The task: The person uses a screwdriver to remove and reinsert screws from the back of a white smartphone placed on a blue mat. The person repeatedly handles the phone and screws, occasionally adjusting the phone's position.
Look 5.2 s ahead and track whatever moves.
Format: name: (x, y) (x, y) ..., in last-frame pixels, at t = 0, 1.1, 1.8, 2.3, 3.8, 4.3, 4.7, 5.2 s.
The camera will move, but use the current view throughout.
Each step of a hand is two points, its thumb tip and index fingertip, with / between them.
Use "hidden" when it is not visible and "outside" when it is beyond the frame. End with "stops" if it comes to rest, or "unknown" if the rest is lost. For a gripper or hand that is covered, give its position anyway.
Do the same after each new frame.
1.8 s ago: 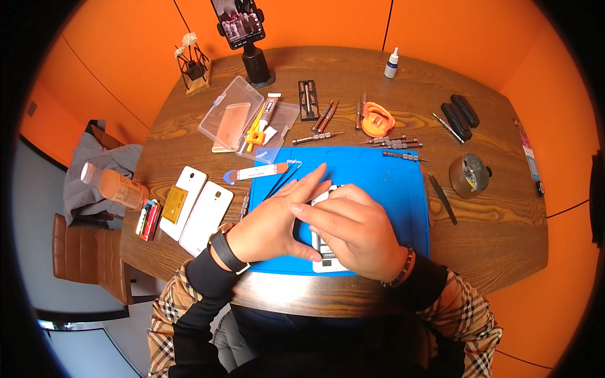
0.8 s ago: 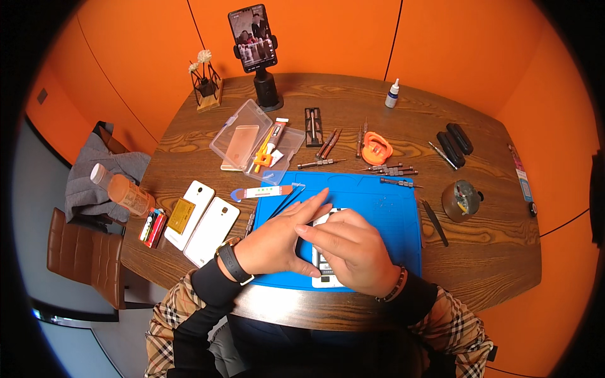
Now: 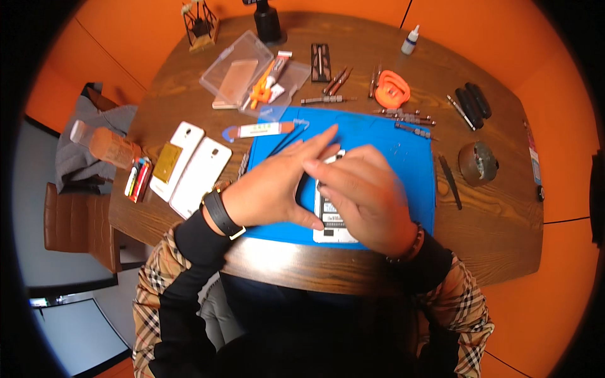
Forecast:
brown and silver precision screwdriver: (323, 186) (323, 181) (324, 183) (325, 182) (458, 161) (453, 159) (460, 151) (462, 141)
left hand: (317, 227)/(338, 126) (320, 228)/(338, 123) (322, 233)/(335, 126) (320, 232)/(336, 128) (198, 140)/(179, 83) (211, 141)/(197, 94) (192, 130)/(179, 83) (168, 111)/(156, 69)
right hand: (328, 190)/(306, 164) (326, 191)/(308, 158) (325, 193)/(310, 161) (324, 194)/(311, 160) (448, 165)/(482, 131) (445, 169)/(484, 133) (456, 157)/(489, 124) (458, 144)/(490, 113)

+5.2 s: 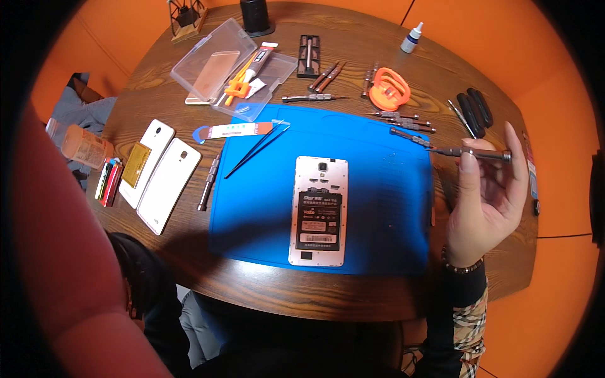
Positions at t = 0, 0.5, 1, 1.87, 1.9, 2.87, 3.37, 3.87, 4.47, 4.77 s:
brown and silver precision screwdriver: (471, 153) (461, 137) (442, 136) (428, 135) (427, 134) (420, 136) (431, 138) (383, 166) (381, 165) (392, 170)
left hand: (112, 110)/(103, 59) (232, 118)/(239, 96) (281, 175)/(295, 163) (279, 177)/(291, 156) (279, 177)/(290, 156) (280, 178)/(291, 157) (285, 173)/(296, 154) (317, 196)/(329, 178) (319, 193)/(323, 179) (318, 186)/(316, 178)
right hand: (466, 157)/(504, 122) (454, 141)/(485, 104) (434, 141)/(456, 104) (419, 142)/(440, 100) (418, 142)/(439, 100) (413, 142)/(431, 102) (424, 140)/(450, 101) (384, 171)/(410, 124) (382, 169)/(405, 126) (393, 177)/(428, 130)

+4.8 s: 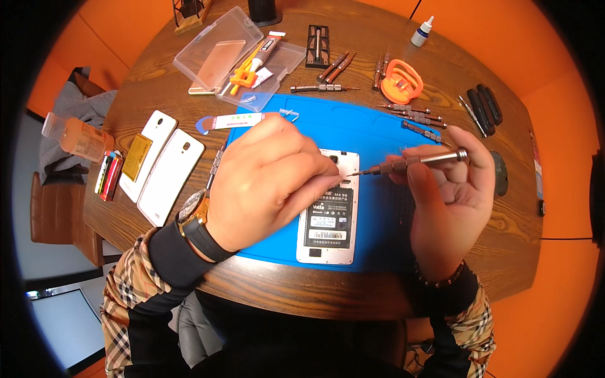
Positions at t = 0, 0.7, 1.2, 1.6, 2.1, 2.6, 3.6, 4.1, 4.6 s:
brown and silver precision screwdriver: (406, 164) (405, 175) (404, 174) (399, 168) (390, 168) (392, 169) (376, 172) (437, 143) (425, 141)
left hand: (329, 180)/(327, 171) (328, 184)/(325, 173) (327, 185)/(324, 174) (326, 183)/(323, 172) (320, 183)/(320, 168) (322, 183)/(320, 171) (325, 182)/(324, 169) (325, 185)/(332, 171) (300, 161)/(302, 147)
right hand: (407, 172)/(443, 125) (396, 190)/(447, 144) (393, 192)/(442, 142) (395, 180)/(432, 136) (403, 166)/(408, 145) (394, 173)/(403, 145) (382, 173)/(388, 137) (438, 143)/(463, 102) (418, 146)/(458, 91)

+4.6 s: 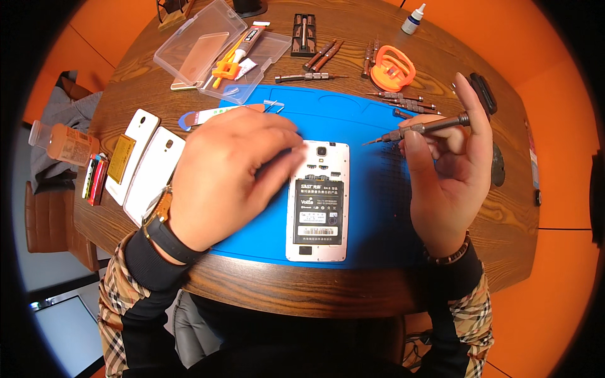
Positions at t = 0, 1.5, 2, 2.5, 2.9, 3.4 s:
brown and silver precision screwdriver: (419, 130) (321, 133) (322, 134) (319, 135) (316, 137) (315, 140)
left hand: (287, 154)/(287, 139) (290, 190)/(305, 97) (292, 190)/(304, 98) (291, 191)/(302, 106) (295, 193)/(300, 114) (297, 192)/(311, 107)
right hand: (412, 136)/(454, 78) (316, 147)/(312, 67) (320, 149)/(308, 78) (323, 150)/(303, 83) (327, 146)/(301, 84) (319, 155)/(293, 97)

